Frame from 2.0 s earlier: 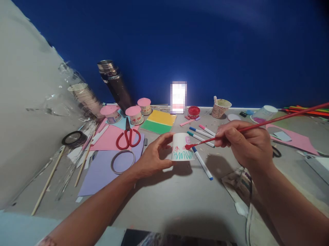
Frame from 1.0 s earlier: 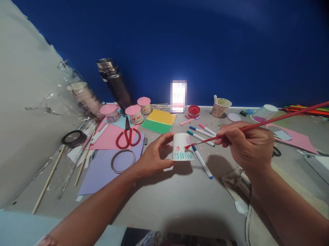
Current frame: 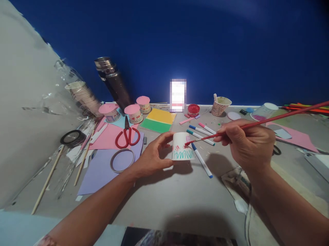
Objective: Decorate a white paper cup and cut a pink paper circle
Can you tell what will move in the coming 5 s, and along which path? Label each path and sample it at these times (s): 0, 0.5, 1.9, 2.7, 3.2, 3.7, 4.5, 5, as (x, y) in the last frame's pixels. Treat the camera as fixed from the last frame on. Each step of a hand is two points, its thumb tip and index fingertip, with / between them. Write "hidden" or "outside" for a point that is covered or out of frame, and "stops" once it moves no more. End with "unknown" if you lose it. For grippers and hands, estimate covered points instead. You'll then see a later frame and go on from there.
white paper cup with drawn grass and flowers: (182, 146) (182, 146) (181, 148) (174, 128) (168, 128) (173, 134) (175, 135) (176, 135)
long red paintbrush: (257, 124) (257, 122) (202, 160) (235, 124) (227, 112) (242, 127) (243, 126) (249, 124)
left hand: (178, 163)/(177, 133) (177, 162)/(176, 133) (176, 163)/(177, 133) (170, 141)/(171, 118) (165, 140)/(163, 118) (171, 146)/(172, 123) (173, 147)/(174, 125) (174, 148)/(174, 126)
right hand: (223, 123)/(219, 134) (221, 125)/(217, 135) (183, 161)/(181, 131) (219, 122)/(214, 126) (208, 108)/(205, 118) (208, 126)/(205, 131) stops

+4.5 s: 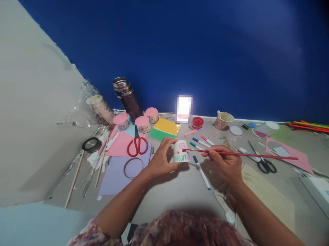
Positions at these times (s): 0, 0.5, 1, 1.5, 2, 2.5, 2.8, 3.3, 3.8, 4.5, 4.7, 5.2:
long red paintbrush: (240, 154) (245, 154) (245, 155) (248, 159) (248, 160) (252, 157) (248, 157) (249, 153) stops
left hand: (178, 162)/(180, 142) (179, 162)/(180, 143) (179, 162)/(180, 143) (181, 163)/(181, 143) (181, 163)/(181, 143) (181, 164)/(181, 143) stops
right hand: (209, 149)/(207, 152) (211, 149)/(209, 153) (209, 151)/(207, 155) (212, 154)/(210, 155) (210, 156)/(208, 157) (214, 154)/(213, 155) (212, 154)/(211, 155) (214, 152)/(212, 153) stops

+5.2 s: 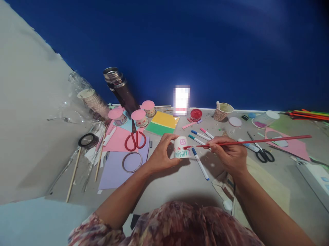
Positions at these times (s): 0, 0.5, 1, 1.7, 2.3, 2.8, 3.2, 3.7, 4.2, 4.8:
white paper cup with drawn grass and flowers: (181, 148) (183, 147) (183, 147) (184, 148) (184, 149) (184, 149) (185, 149) (185, 150) (184, 148) (174, 136)
long red paintbrush: (247, 142) (251, 141) (253, 141) (248, 141) (251, 140) (249, 140) (248, 141) (247, 140) (248, 137) (240, 132)
left hand: (180, 158)/(180, 138) (180, 159)/(181, 137) (180, 159)/(181, 138) (181, 160)/(182, 138) (181, 161)/(183, 138) (181, 161)/(182, 139) (181, 161)/(183, 139) (180, 161)/(183, 140) (180, 159)/(181, 138) (175, 147)/(169, 130)
right hand: (210, 142)/(209, 146) (213, 141)/(213, 145) (215, 141)/(214, 144) (212, 142)/(211, 146) (214, 141)/(213, 145) (213, 142)/(212, 146) (212, 142)/(211, 146) (211, 142)/(211, 146) (221, 137)/(219, 140) (226, 128)/(220, 132)

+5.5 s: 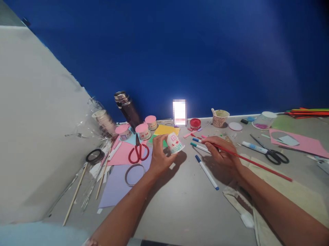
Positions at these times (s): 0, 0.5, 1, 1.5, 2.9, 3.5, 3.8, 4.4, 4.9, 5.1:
white paper cup with drawn grass and flowers: (175, 143) (185, 152) (191, 152) (190, 157) (190, 154) (161, 133) (155, 125) (169, 135) (173, 144) (166, 143)
long red paintbrush: (239, 156) (211, 164) (218, 168) (212, 169) (209, 166) (209, 155) (209, 159) stops
left hand: (174, 151)/(169, 136) (182, 163)/(182, 141) (189, 175)/(185, 140) (184, 169)/(185, 146) (190, 173)/(188, 141) (161, 142)/(152, 128) (149, 132)/(144, 119) (166, 145)/(161, 130) (171, 156)/(167, 138) (164, 154)/(167, 140)
right hand: (206, 142)/(201, 143) (194, 167)/(191, 137) (198, 171)/(191, 139) (196, 177)/(189, 140) (195, 173)/(192, 143) (201, 145)/(199, 134) (199, 146)/(196, 137) (200, 147)/(195, 139) stops

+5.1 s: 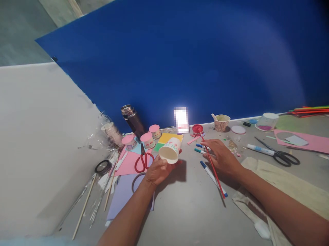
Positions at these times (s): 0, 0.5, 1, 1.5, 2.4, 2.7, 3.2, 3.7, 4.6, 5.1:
white paper cup with drawn grass and flowers: (170, 150) (166, 150) (167, 148) (165, 148) (168, 153) (173, 154) (174, 157) (174, 155) (170, 154) (165, 157)
long red paintbrush: (212, 165) (220, 147) (198, 107) (201, 108) (211, 112) (211, 112) (212, 112) (201, 111) (235, 104) (215, 132)
left hand: (169, 161)/(171, 147) (157, 150)/(167, 146) (156, 146)/(169, 149) (157, 146)/(166, 151) (162, 151)/(173, 157) (161, 152)/(176, 153) (165, 160)/(173, 147) (169, 163)/(175, 147) (167, 166)/(172, 144) (162, 173)/(171, 151)
right hand: (205, 152)/(199, 146) (209, 135)/(204, 134) (195, 115)/(198, 121) (195, 118)/(201, 120) (201, 152)/(202, 156) (202, 150)/(204, 155) (214, 106)/(217, 106) (198, 114)/(199, 117) (218, 105)/(214, 113) (223, 124)/(224, 131)

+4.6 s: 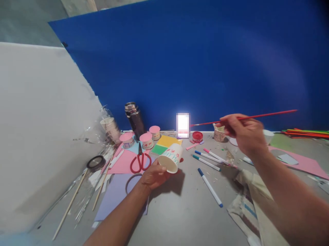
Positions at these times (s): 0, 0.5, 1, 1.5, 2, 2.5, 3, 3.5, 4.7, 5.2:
white paper cup with drawn grass and flowers: (171, 158) (167, 160) (170, 162) (171, 163) (171, 164) (171, 164) (169, 164) (169, 162) (169, 163) hidden
long red paintbrush: (244, 118) (230, 144) (226, 148) (226, 149) (225, 150) (225, 151) (223, 151) (223, 152) hidden hidden
left hand: (168, 170)/(173, 148) (164, 176)/(173, 155) (166, 180)/(177, 158) (165, 181)/(177, 158) (165, 182)/(177, 159) (165, 183)/(177, 159) (164, 182)/(176, 159) (163, 180)/(176, 159) (162, 179)/(178, 158) unknown
right hand: (225, 117)/(220, 124) (233, 137)/(233, 143) (227, 143)/(227, 149) (231, 146)/(230, 150) (231, 146)/(231, 151) (233, 147)/(232, 152) stops

